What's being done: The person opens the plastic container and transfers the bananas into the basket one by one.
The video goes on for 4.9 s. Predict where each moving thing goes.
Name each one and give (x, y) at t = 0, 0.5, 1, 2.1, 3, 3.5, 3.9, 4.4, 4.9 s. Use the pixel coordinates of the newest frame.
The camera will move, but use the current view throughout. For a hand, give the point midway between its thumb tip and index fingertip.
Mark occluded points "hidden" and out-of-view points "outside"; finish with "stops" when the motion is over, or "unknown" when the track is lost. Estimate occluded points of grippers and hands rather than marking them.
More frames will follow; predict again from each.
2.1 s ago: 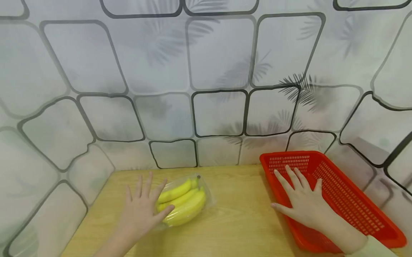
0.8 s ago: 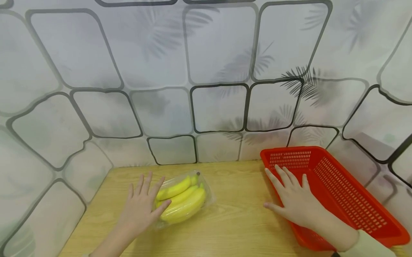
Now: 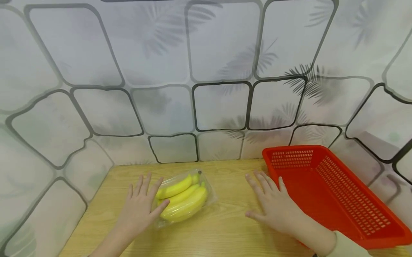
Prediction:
clear plastic container of bananas: (184, 197) (184, 197) (184, 197) (184, 197) (182, 195) (185, 195) (190, 194) (196, 194) (202, 194)
left hand: (166, 188) (165, 188) (165, 190) (167, 195) (169, 195) (173, 194) (177, 193) (182, 192) (188, 192)
right hand: (244, 192) (231, 194) (219, 193) (202, 187) (200, 190) (203, 191) (207, 191) (213, 193) (218, 194)

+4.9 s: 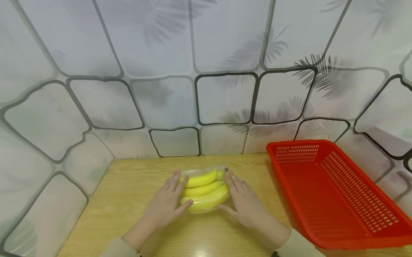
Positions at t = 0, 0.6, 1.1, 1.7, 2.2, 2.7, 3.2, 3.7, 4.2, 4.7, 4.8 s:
clear plastic container of bananas: (205, 190) (212, 192) (217, 193) (221, 194) stops
left hand: (190, 188) (199, 188) unknown
right hand: (222, 190) (230, 192) (235, 194) (238, 197) (239, 197) (240, 196) (248, 194) (253, 196) (258, 200) stops

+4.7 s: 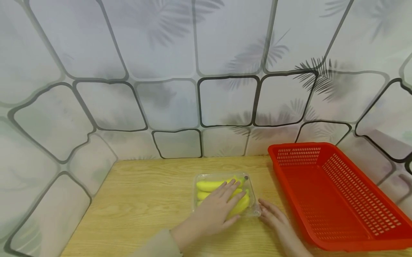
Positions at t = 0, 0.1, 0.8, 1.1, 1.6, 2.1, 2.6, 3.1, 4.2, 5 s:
left hand: (243, 203) (245, 203) (253, 206) stops
right hand: (261, 202) (261, 203) (262, 206) (264, 208) (263, 208) (262, 209) (260, 211) stops

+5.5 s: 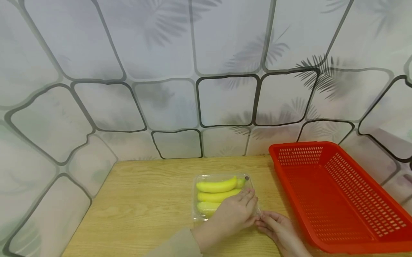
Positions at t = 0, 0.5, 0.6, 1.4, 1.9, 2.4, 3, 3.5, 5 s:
left hand: (257, 206) (257, 206) (257, 206) (257, 207) (254, 208) (245, 208) (233, 208) (224, 208) (198, 206)
right hand: (258, 214) (257, 215) (257, 215) (259, 215) (256, 220) (247, 226) (236, 228) (229, 229) (205, 228)

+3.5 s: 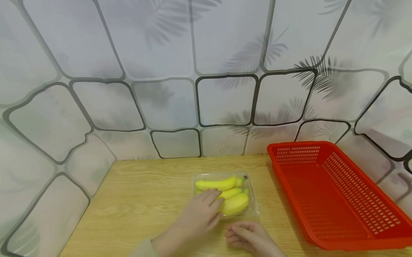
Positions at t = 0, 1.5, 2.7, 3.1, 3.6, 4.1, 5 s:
left hand: (223, 207) (197, 204) (194, 208) stops
right hand: (228, 227) (203, 226) (202, 222) (200, 222) (199, 221) (198, 221) (196, 221)

